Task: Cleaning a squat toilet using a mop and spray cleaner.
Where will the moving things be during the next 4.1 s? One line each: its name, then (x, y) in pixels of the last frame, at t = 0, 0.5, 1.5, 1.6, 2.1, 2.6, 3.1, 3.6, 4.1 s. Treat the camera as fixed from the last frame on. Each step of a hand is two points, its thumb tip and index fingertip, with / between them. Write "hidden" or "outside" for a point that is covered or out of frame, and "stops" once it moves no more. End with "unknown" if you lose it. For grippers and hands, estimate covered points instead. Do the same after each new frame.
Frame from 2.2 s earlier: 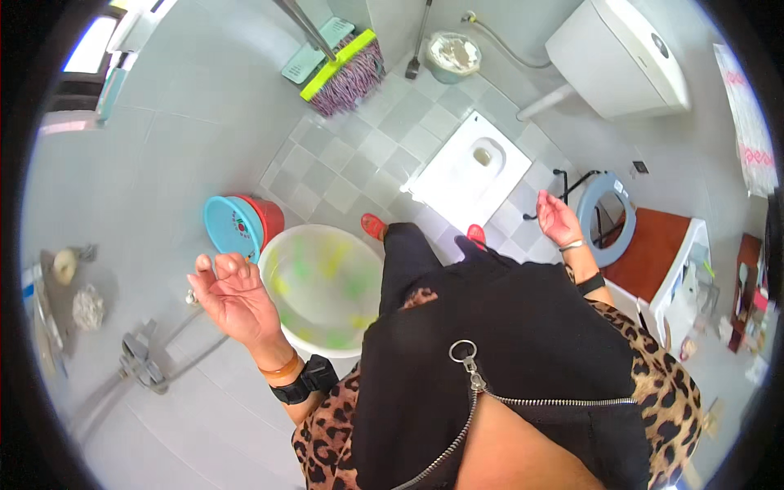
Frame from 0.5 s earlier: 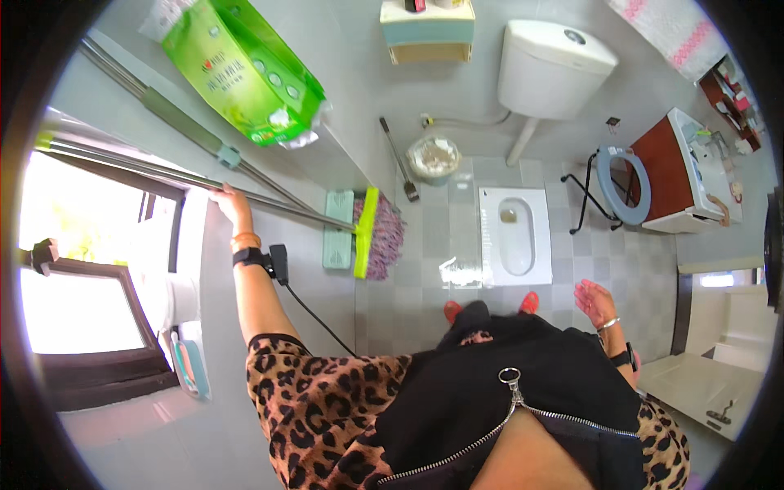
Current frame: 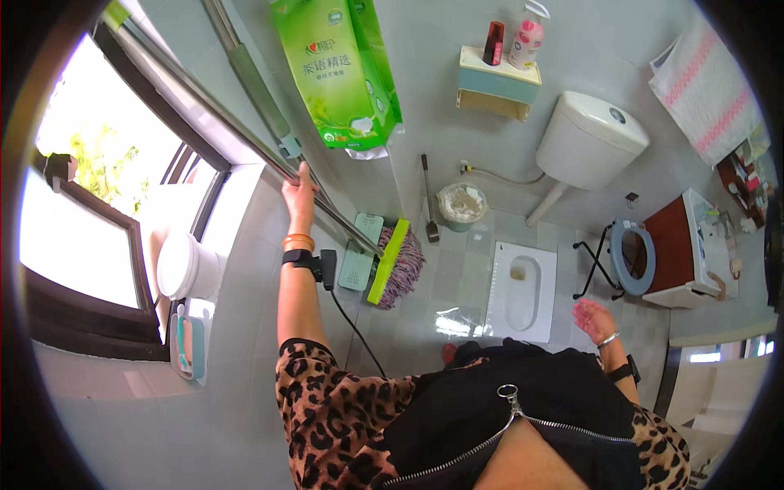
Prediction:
left hand: (304, 166)/(304, 180) (320, 143)/(315, 154) (330, 154)/(315, 160) (321, 170)/(305, 176) (332, 171)/(325, 176) (336, 160)/(327, 169) (328, 160)/(326, 164) (344, 163)/(321, 171) (345, 178)/(308, 180)
right hand: (585, 306)/(581, 301) (591, 333)/(585, 329) unknown

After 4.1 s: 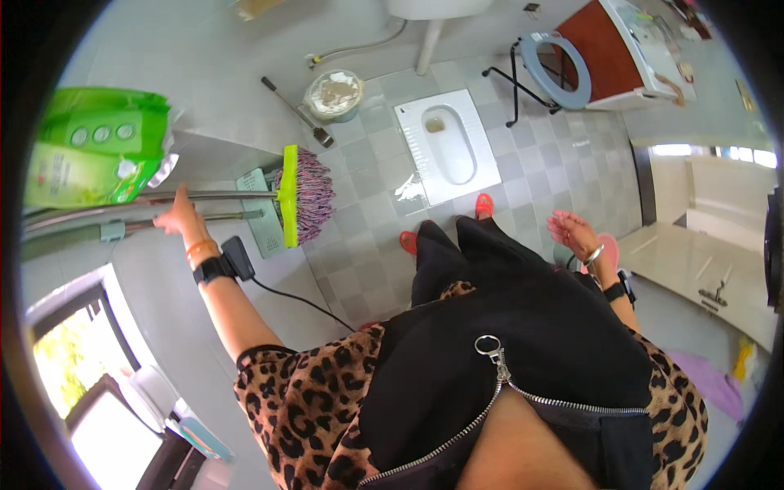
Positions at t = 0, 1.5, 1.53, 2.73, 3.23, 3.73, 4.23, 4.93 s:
left hand: (186, 182)/(163, 211) (522, 138)/(521, 130) (528, 135)/(528, 127) (655, 165)/(655, 169) (655, 200)/(653, 203) (616, 243)/(610, 246) (544, 298)/(536, 302) (548, 326)/(540, 328)
right hand: (561, 217)/(555, 214) (614, 223)/(610, 217) (614, 224)/(609, 218) (597, 254)/(593, 251) (589, 304)/(588, 302) (465, 193)/(466, 197) (435, 179)/(436, 183) (498, 199)/(504, 203)

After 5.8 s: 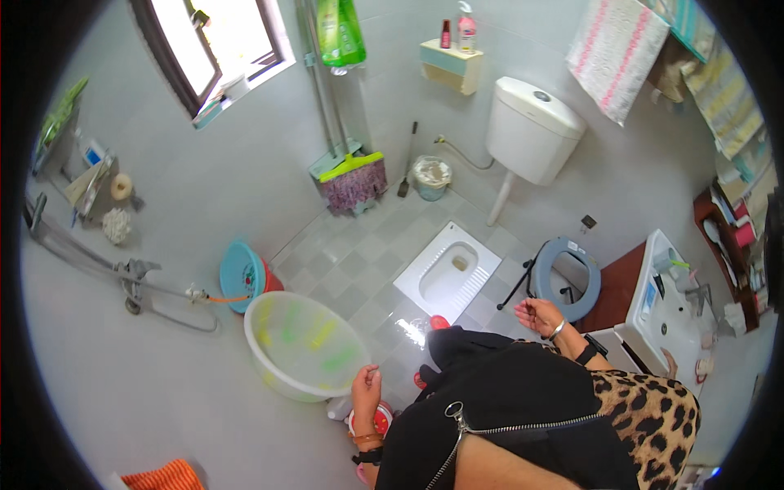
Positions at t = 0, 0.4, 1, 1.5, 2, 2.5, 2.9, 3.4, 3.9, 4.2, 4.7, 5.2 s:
white and pink spray cleaner bottle: (467, 31) (467, 31) (467, 31) (467, 31) (467, 31) (467, 31) (467, 31) (473, 36) (461, 32) (448, 41) (502, 48) (528, 59)
left hand: (379, 374)/(378, 367) (411, 358)/(410, 352) (448, 342)/(446, 335) (387, 303)/(387, 297) (415, 292)/(413, 286) (400, 288)/(399, 284) (363, 261)/(362, 257) (357, 286)/(356, 283) (365, 259)/(366, 256) (420, 144)/(415, 131) (495, 98)/(480, 86) (517, 110)/(503, 93)
right hand: (527, 300)/(523, 305) (544, 305)/(540, 308) (555, 214)/(549, 218) (506, 125)/(505, 123) (513, 107)/(511, 106) (502, 116)/(510, 115) (488, 85)/(496, 78) (467, 47)/(492, 46) (463, 49)/(471, 53) (455, 77)/(461, 78) (487, 95)/(512, 87) (506, 105)/(536, 99)

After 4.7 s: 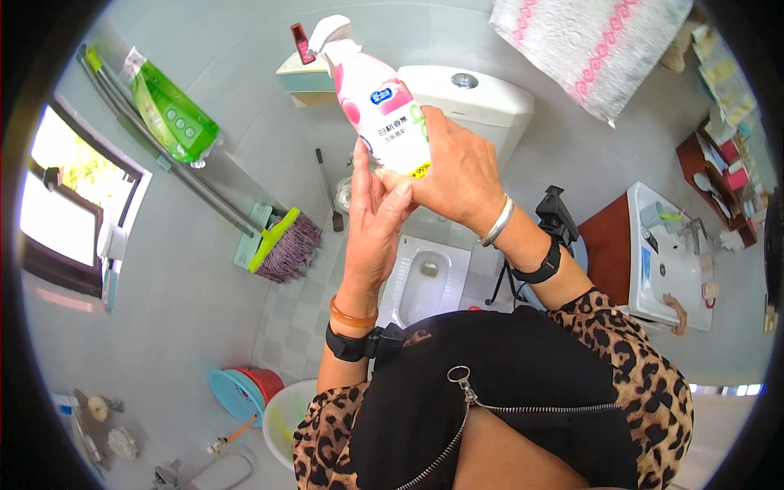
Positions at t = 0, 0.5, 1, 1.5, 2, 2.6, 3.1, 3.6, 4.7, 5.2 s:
white and pink spray cleaner bottle: (382, 108) (456, 118) (421, 144) (401, 152) (435, 151) (425, 153) (424, 159) stops
left hand: (404, 187)/(368, 147) (452, 194)/(412, 143) (417, 199)/(393, 149) (416, 216)/(382, 160) (429, 217)/(401, 165) (443, 227)/(406, 168) (448, 237)/(404, 170) (445, 234)/(404, 167) (445, 229)/(413, 166) (441, 230)/(411, 169)
right hand: (387, 175)/(426, 130) (427, 183)/(476, 139) (434, 188)/(435, 146) (433, 178)/(406, 161) (463, 176)/(425, 163) (437, 180)/(427, 162) (412, 204)/(440, 161) (410, 207)/(446, 156) (415, 206)/(452, 157) (417, 210)/(451, 158)

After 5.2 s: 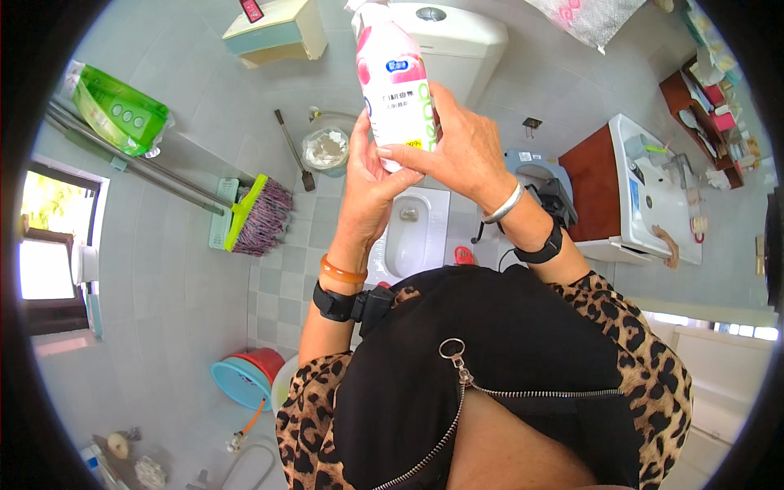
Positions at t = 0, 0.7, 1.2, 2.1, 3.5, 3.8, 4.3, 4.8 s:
white and pink spray cleaner bottle: (397, 88) (431, 169) (456, 245) (463, 277) (452, 289) (449, 291) (446, 292) (437, 298)
left hand: (422, 173)/(378, 109) (428, 234)/(404, 168) (373, 305)/(370, 286) (455, 394)/(448, 388) (462, 404)/(458, 399) (462, 405)/(458, 401) (464, 406)/(460, 403) (453, 354)/(438, 348)
right hand: (391, 153)/(425, 90) (432, 120)/(421, 105) (441, 235)/(439, 219) (448, 280)/(447, 268) (431, 285)/(436, 280) (432, 285)/(437, 281) (428, 282)/(434, 279) (429, 287)/(429, 281)

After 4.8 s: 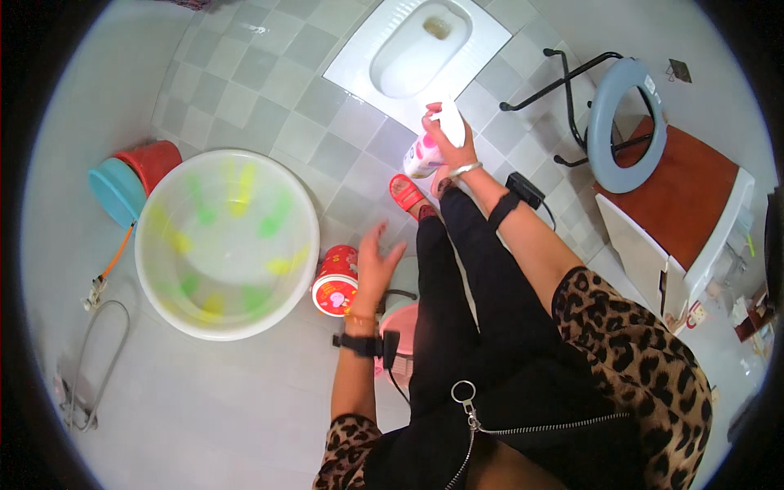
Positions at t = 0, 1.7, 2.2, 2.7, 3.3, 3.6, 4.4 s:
white and pink spray cleaner bottle: (431, 146) (451, 132) (480, 123) (495, 31) (449, 83) (439, 84) (411, 85)
left hand: (407, 247)/(389, 224) (470, 125)/(456, 98) (513, 120)/(492, 67) (388, 111)/(357, 70) (395, 89)/(400, 83) (391, 142)/(383, 142) (400, 233)/(401, 223)
right hand: (430, 122)/(435, 113) (460, 170)/(467, 104) (451, 132)/(465, 101) (475, 48)/(493, 18) (448, 69)/(472, 27) (447, 63)/(457, 56) (416, 55)/(418, 59)

